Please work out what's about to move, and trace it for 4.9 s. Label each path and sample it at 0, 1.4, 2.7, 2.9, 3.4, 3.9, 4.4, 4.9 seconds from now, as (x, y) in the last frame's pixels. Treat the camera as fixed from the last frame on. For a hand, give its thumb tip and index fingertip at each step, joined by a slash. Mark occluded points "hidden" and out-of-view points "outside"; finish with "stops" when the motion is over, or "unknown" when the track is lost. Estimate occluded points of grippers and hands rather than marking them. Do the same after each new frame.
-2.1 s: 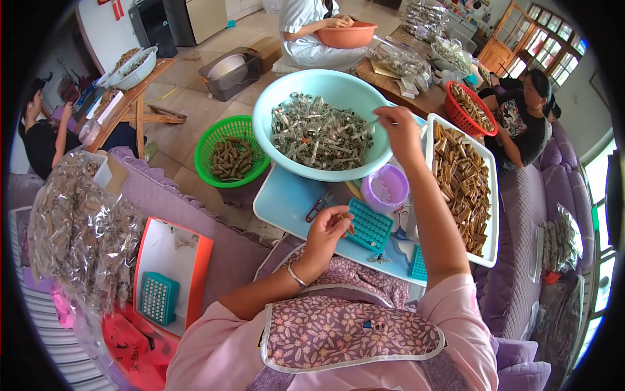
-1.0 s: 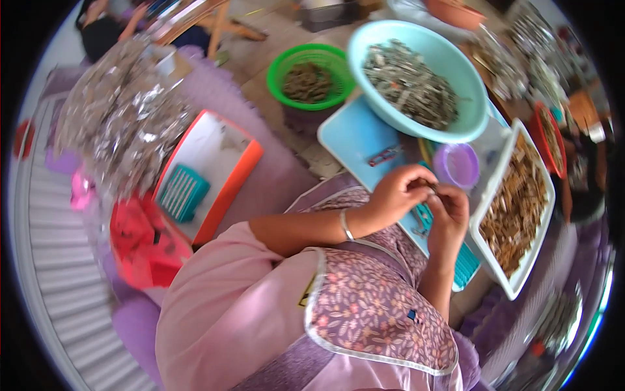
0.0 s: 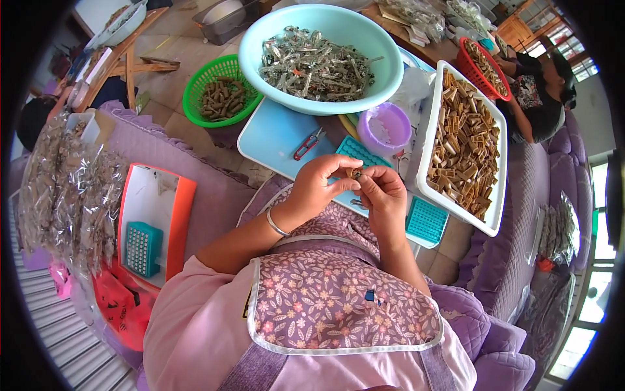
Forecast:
brown plastic casing half: (353, 173) (344, 173) (331, 175) (332, 177) (340, 189) (337, 193) (322, 184) (320, 182)
small LED wire light string: (357, 176) (352, 184) (344, 195) hidden hidden hidden (325, 204) (324, 201)
teal battery tray lid: (359, 154) (359, 154) (359, 154) (359, 154) (359, 154) (359, 154) (359, 154) (369, 164)
left hand: (356, 184)/(357, 165) (342, 175)/(346, 160) (326, 166)/(328, 159) (327, 167)/(332, 161) (337, 178)/(342, 174) (337, 183)/(342, 179) (321, 172)/(326, 167) (317, 169)/(321, 164)
right hand: (364, 177)/(364, 175) (358, 187)/(365, 177) (363, 188)/(364, 177) (385, 190)/(384, 183) (361, 190)/(366, 185) (357, 197)/(359, 189) (363, 197)/(363, 193) (380, 191)/(380, 184)

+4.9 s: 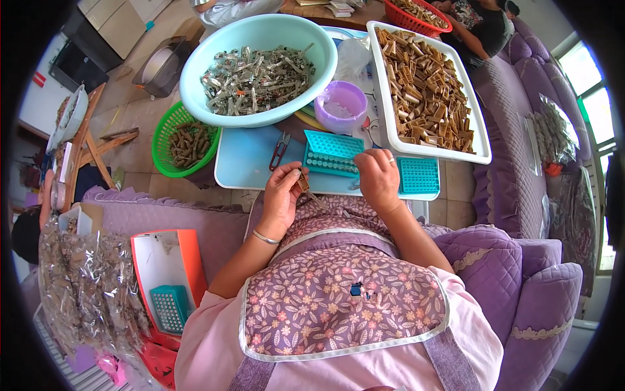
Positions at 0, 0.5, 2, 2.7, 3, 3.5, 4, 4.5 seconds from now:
brown plastic casing half: (303, 182) (309, 186) (333, 192) (335, 195) (334, 196) (332, 195) (331, 194) (334, 198)
teal battery tray lid: (334, 147) (434, 186) (417, 176) stops
left hand: (295, 171)/(298, 165) (303, 174)/(306, 168) (328, 181)/(332, 174) (334, 187)/(335, 180) (332, 186)/(334, 180) (329, 184)/(334, 180) (328, 184)/(333, 180) (333, 191)/(336, 182)
right hand: (361, 166)/(357, 160) (425, 203)/(421, 204) (356, 170)/(355, 165) (342, 184)/(342, 178) (344, 185)/(343, 180) (358, 166)/(356, 159) (350, 173)/(348, 166) (340, 192)/(339, 184)

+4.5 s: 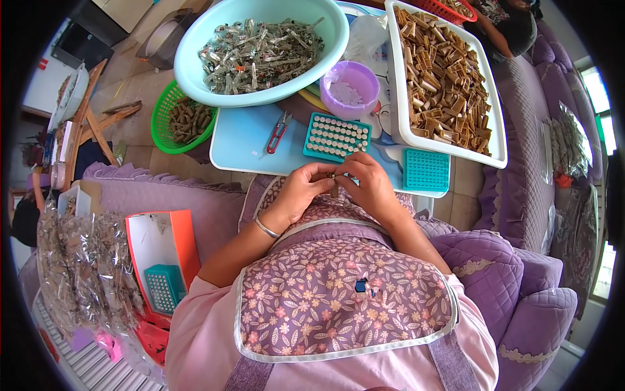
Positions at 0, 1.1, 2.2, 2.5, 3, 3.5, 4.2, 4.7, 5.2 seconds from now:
brown plastic casing half: (335, 187) (331, 183) (299, 166) (307, 158) (340, 153) (336, 161) (327, 142) (322, 137) (324, 136)
small LED wire light string: hidden hidden (314, 186) (320, 183) (357, 178) (353, 182) (336, 166) (334, 169) (328, 169)
brown plastic casing cover: hidden hidden hidden hidden hidden (400, 29) (326, 128) (329, 134) (327, 136)
left hand: (334, 179)/(338, 169) (329, 173)/(329, 166) (293, 155)/(298, 145) (300, 148)/(304, 137) (330, 143)/(334, 132) (329, 147)/(331, 140) (317, 135)/(320, 125) (320, 136)/(315, 125) (331, 144)/(322, 124)
right hand: (341, 181)/(341, 172) (340, 172)/(343, 166) (381, 93)/(383, 82) (448, 81)/(447, 75) (416, 51)/(418, 49) (408, 33)/(402, 26) (337, 135)/(328, 113) (338, 149)/(337, 123) (336, 152)/(334, 129)

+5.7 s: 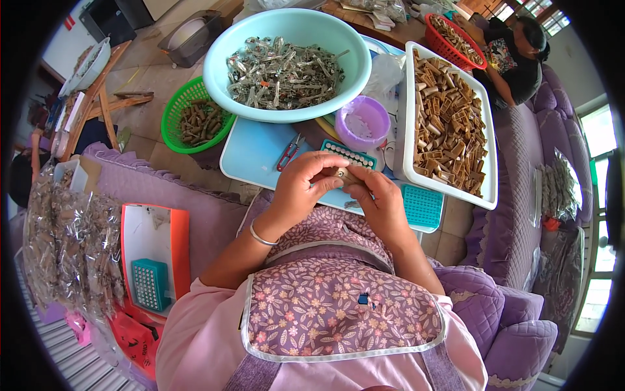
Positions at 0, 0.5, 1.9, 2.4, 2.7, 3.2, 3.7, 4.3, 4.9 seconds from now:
brown plastic casing half: (347, 177) (338, 167) (345, 191) (341, 183) (342, 185) (341, 186) (343, 187) (338, 197) (263, 187)
small LED wire light string: (352, 204) (356, 199) hidden hidden (341, 217) (337, 216) hidden hidden (279, 198)
brown plastic casing cover: (349, 177) (338, 167) (346, 192) (341, 183) (342, 185) (341, 186) (343, 187) (338, 197) (263, 187)
left hand: (342, 182)/(342, 161) (325, 165)/(331, 149) (339, 183)/(347, 171) (329, 171)/(338, 161) (330, 172)/(339, 163) (330, 172)/(338, 165) (333, 174)/(342, 168) (334, 188)/(338, 176) (254, 191)/(257, 174)
right hand: (352, 187)/(351, 166) (357, 190)/(367, 162) (358, 179)/(357, 165) (358, 173)/(360, 168) (354, 172)/(356, 168) (353, 178)/(353, 173) (353, 180)/(355, 174) (353, 190)/(355, 183) (436, 137)/(436, 132)

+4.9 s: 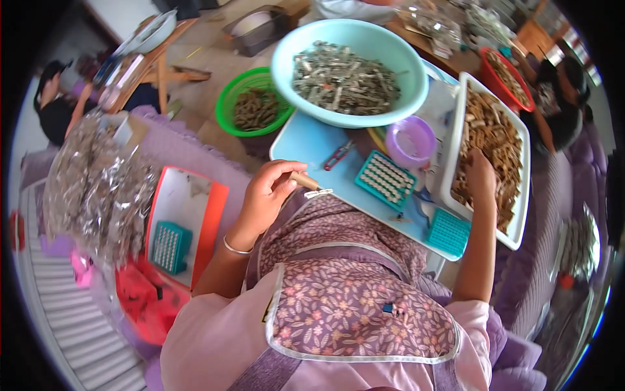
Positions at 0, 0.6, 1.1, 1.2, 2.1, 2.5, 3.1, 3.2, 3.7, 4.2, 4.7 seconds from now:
brown plastic casing half: (305, 181) (301, 133) hidden hidden hidden hidden hidden hidden hidden hidden hidden
small LED wire light string: (317, 194) (329, 151) hidden hidden hidden hidden hidden hidden hidden hidden hidden
brown plastic casing cover: (305, 181) (301, 133) hidden hidden hidden hidden hidden hidden hidden hidden hidden
brown plastic casing half: hidden hidden (464, 156) (403, 175) (346, 183) (348, 177) (380, 190) (381, 198) (384, 204) (387, 209) (375, 192)
small LED wire light string: hidden hidden hidden hidden hidden (390, 99) (400, 177) (398, 190) (379, 192) (383, 204) (372, 204)
left hand: (296, 183)/(301, 167) (294, 135)/(294, 121) (296, 116)/(281, 94) (366, 184)/(370, 158) (341, 181)/(348, 175) (348, 165)/(357, 158) (383, 179)/(396, 173) (385, 190)/(398, 184) (381, 221)/(387, 214) (376, 201)/(383, 189) (376, 196)/(376, 182)
right hand: (471, 164)/(471, 159) (475, 160)/(473, 147) (469, 163)/(470, 153) (413, 175)/(415, 164) (355, 54)/(354, 51) (405, 97)/(406, 92) (405, 190)/(409, 183) (408, 192)/(407, 187) (390, 199)/(390, 193) (391, 203)/(388, 207) (386, 198)/(393, 195)

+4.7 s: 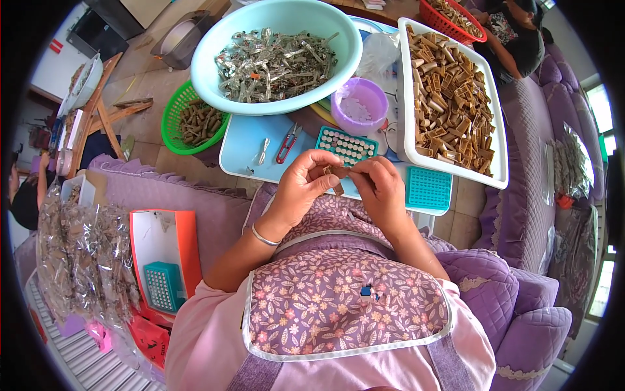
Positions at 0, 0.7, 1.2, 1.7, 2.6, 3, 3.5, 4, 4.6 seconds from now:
brown plastic casing half: (338, 173) (332, 177) (326, 170) (328, 172) (323, 172) (322, 175) (323, 180) stops
small LED wire light string: (338, 187) (333, 180) (326, 171) (333, 175) (324, 188) (336, 197) hidden hidden hidden
left hand: (339, 177)/(336, 162) (338, 187)/(333, 166) (332, 174)/(333, 160) (321, 167)/(320, 156) (317, 169)/(320, 162) (313, 166)/(319, 158) (318, 168)/(324, 163) (319, 169)/(324, 163) (322, 174)/(326, 167)
right hand: (351, 176)/(358, 171) (342, 182)/(342, 185) (337, 187)/(336, 173) (344, 183)/(347, 174) (334, 191)/(331, 186) (344, 152)/(341, 146) (330, 169)/(331, 163) (342, 156)/(340, 152) (329, 174)/(330, 167)

